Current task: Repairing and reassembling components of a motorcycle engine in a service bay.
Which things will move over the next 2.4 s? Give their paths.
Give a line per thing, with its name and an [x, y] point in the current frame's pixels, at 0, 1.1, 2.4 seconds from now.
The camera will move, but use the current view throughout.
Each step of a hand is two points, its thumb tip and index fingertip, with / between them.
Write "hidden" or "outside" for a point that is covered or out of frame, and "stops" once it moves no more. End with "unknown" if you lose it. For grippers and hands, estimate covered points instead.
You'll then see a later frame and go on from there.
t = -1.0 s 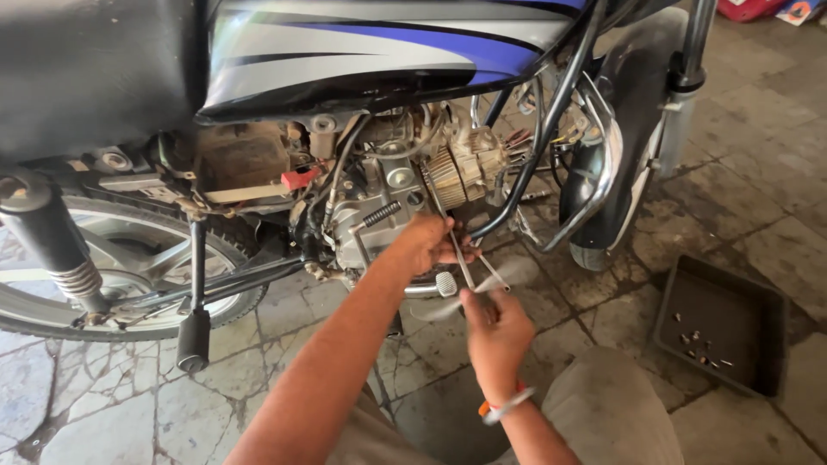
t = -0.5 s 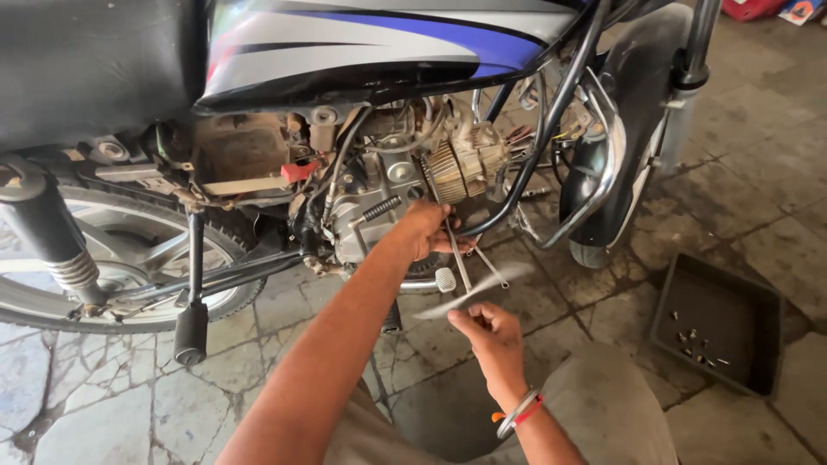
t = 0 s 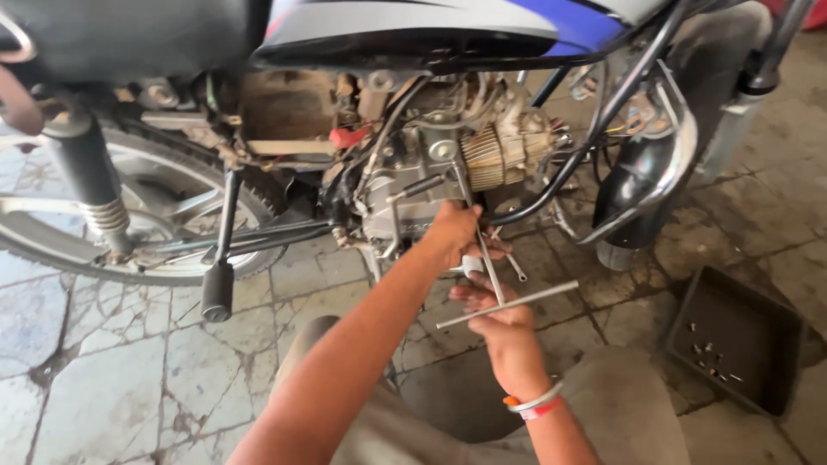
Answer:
T-handle socket wrench: [487, 258] [458, 244] [455, 236]
small silver ring spanner: [513, 264] hidden [447, 267]
left hand: [479, 204]/[479, 209] [465, 208]/[447, 209] [459, 208]/[466, 230]
right hand: [472, 305]/[486, 277] [470, 245]/[461, 249] [472, 271]/[467, 245]

